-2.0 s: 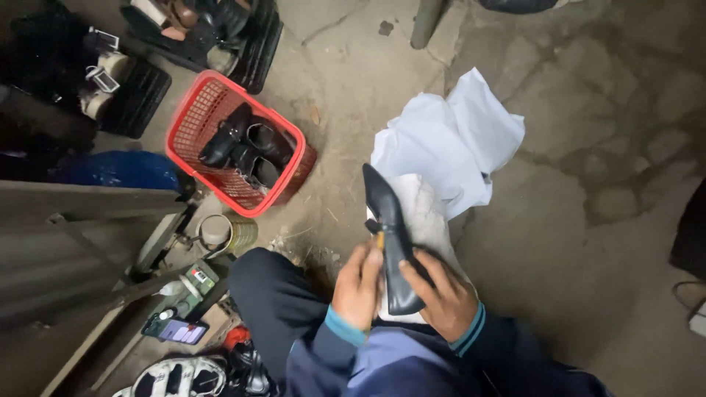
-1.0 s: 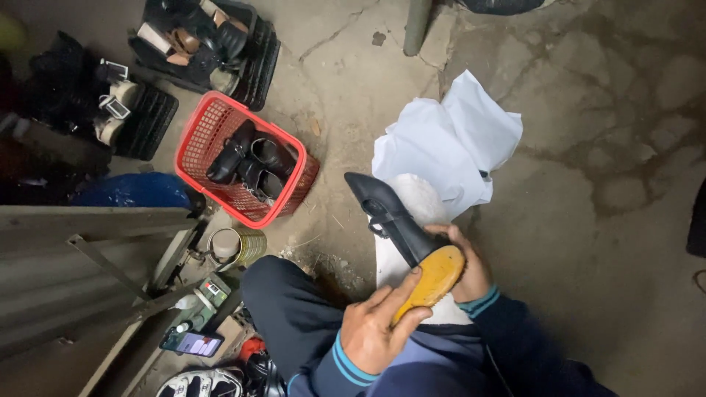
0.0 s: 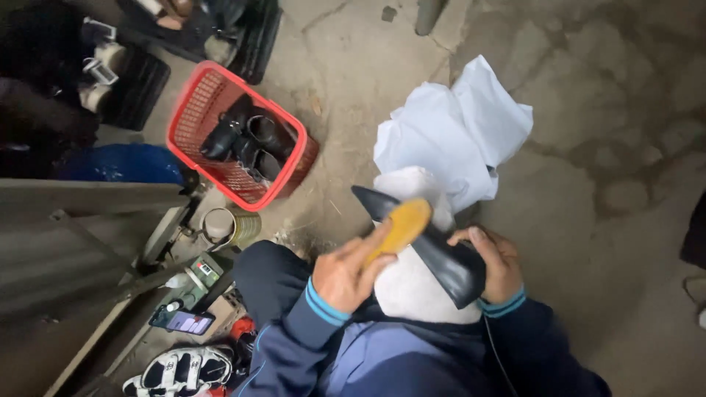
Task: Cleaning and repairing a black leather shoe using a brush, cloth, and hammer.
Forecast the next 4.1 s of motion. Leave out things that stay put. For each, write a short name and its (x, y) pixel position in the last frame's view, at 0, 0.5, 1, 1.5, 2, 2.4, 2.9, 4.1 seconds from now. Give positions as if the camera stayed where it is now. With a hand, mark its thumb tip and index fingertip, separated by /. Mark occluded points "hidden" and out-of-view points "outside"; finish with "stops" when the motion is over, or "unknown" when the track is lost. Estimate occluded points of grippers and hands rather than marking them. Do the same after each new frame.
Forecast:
black leather buckle shoe: (432, 249) (433, 233) (438, 217) (436, 211) (437, 212) (448, 215) (419, 195) (398, 179)
yellow wooden shoe brush: (399, 229) (365, 201) (362, 189) (353, 189) (355, 189) (377, 203) (429, 255) (412, 268)
left hand: (376, 248)/(369, 220) (360, 220)/(350, 195) (367, 211)/(357, 185) (363, 215)/(355, 192) (365, 213)/(358, 193) (374, 227)/(364, 204) (417, 276)/(406, 242) (417, 302)/(396, 265)
right hand: (476, 227)/(450, 241) (483, 212)/(466, 225) (481, 214)/(463, 230) (482, 220)/(464, 232) (486, 226)/(465, 235) (490, 236)/(459, 229) (463, 223)/(431, 218) (408, 227)/(434, 197)

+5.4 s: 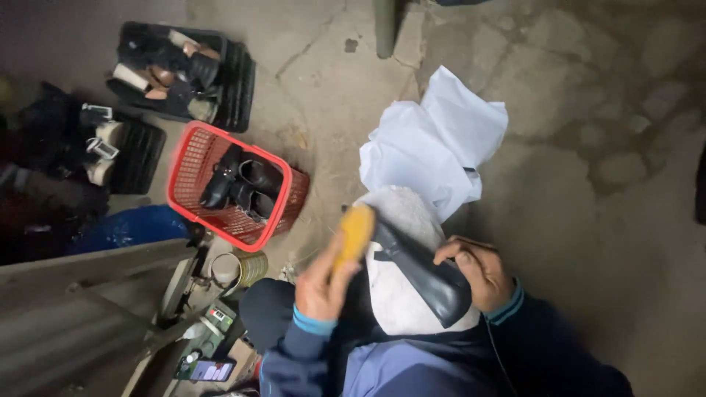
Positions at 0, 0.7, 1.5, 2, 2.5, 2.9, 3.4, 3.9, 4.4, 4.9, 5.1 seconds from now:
black leather buckle shoe: (417, 267) (408, 268) (408, 262) (410, 260) (422, 236) (424, 218) (430, 216) (429, 216) (425, 222) (388, 274) (379, 273)
yellow wooden shoe brush: (353, 237) (369, 249) (351, 247) (360, 245) (333, 223) (344, 220) (364, 235) (354, 238) (336, 230) (363, 268) (359, 278)
left hand: (353, 269)/(340, 238) (354, 273)/(345, 245) (344, 267)/(332, 239) (353, 270)/(341, 239) (342, 241)/(327, 216) (353, 243)/(338, 216) (369, 257)/(354, 229) (360, 260)/(346, 231) (348, 255)/(336, 233) (351, 289)/(348, 253) (346, 308)/(347, 272)
right hand: (458, 253)/(436, 263) (440, 258)/(429, 265) (443, 247)/(434, 259) (447, 246)/(441, 259) (468, 211)/(453, 233) (470, 203)/(454, 227) (471, 205)/(453, 227) (469, 204)/(452, 225) (464, 203)/(451, 225) (417, 250)/(406, 259) (415, 254)/(403, 260)

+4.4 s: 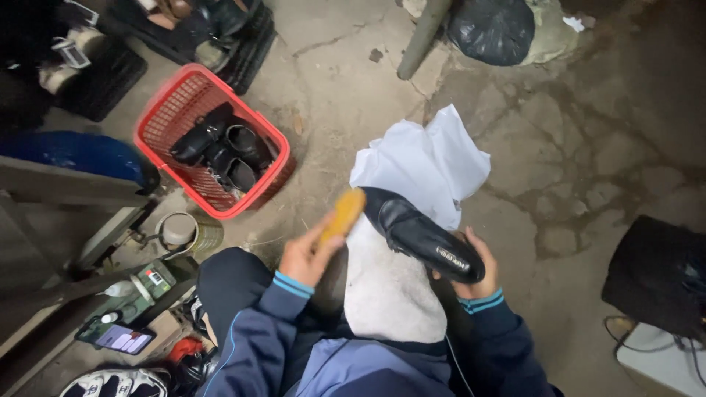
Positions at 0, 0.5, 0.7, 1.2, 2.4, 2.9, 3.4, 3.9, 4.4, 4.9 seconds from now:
black leather buckle shoe: (421, 234) (399, 269) (392, 266) (367, 221) (398, 228) (414, 242) (411, 256) (421, 266) stops
yellow wooden shoe brush: (341, 217) (372, 259) (370, 267) (371, 273) (406, 278) (378, 271) (341, 243) (360, 235) (357, 217) (350, 221)
left hand: (347, 245)/(340, 221) (357, 275)/(360, 240) (352, 292)/(357, 259) (356, 302)/(357, 261) (386, 298)/(384, 270) (367, 294)/(363, 266) (343, 270)/(333, 243) (355, 258)/(347, 231) (357, 244)/(352, 219) (345, 245)/(339, 220)
right hand: (463, 226)/(445, 242) (441, 251)/(415, 260) (443, 253)/(411, 260) (436, 225)/(393, 229) (444, 253)/(407, 254) (459, 268)/(422, 263) (469, 260)/(427, 263) (478, 251)/(442, 270) (483, 255)/(471, 282) (476, 257)/(443, 266)

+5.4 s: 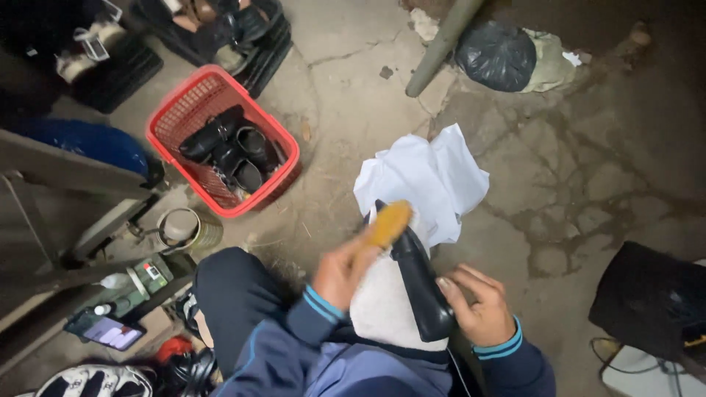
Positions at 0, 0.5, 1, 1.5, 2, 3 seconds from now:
black leather buckle shoe: (416, 276) (424, 282) (425, 275) (421, 271) (418, 259) (428, 233)
yellow wooden shoe brush: (384, 228) (389, 231) (394, 237) (391, 232) (411, 258) (197, 291)
left hand: (375, 252)/(375, 230) (380, 261)/(383, 236) (379, 259)/(379, 232) (370, 250)/(373, 228) (385, 274)/(391, 246) (212, 311)/(197, 300)
right hand: (444, 280)/(444, 290) (454, 287)/(447, 293) (456, 282)/(450, 287) (453, 280)/(449, 283) (478, 260)/(445, 270) (461, 251)/(439, 247)

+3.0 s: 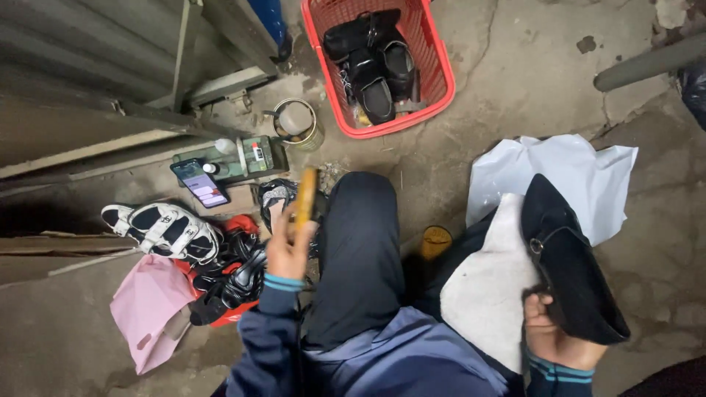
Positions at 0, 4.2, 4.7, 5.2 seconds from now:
yellow wooden shoe brush: (306, 201) (296, 212) stops
black leather buckle shoe with grey sole: (360, 33) (360, 33) (360, 33) (380, 37)
right hand: (601, 306)/(571, 285) (384, 80)/(384, 79) (337, 59)/(336, 30) (373, 59)/(383, 49)

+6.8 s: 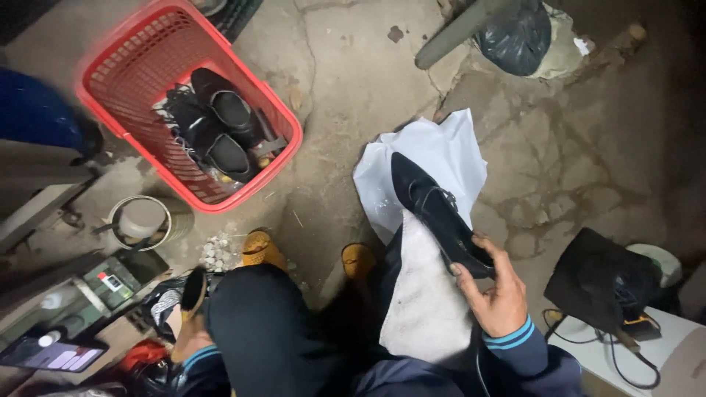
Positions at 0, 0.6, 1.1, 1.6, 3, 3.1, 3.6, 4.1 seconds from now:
black leather buckle shoe with grey sole: (439, 216) (449, 248) (450, 248) (445, 249) (457, 260) (454, 262) (462, 282) (461, 278)
rubber mallet with wooden handle: hidden hidden (150, 381) (440, 302) (446, 303) (440, 299) (435, 292) (423, 281)
left hand: (198, 359)/(185, 351) (227, 332)/(223, 329) (182, 384)/outside (433, 322)/(415, 329) (430, 324)/(431, 316) (434, 322)/(425, 298) (425, 312)/(416, 314) (416, 303)/(408, 294)
right hand: (457, 270)/(476, 242) (506, 271)/(482, 271) (464, 313)/(496, 266) (457, 303)/(485, 268) (473, 318)/(493, 272) (473, 321)/(487, 273) (491, 337)/(502, 296) (499, 323)/(501, 287)

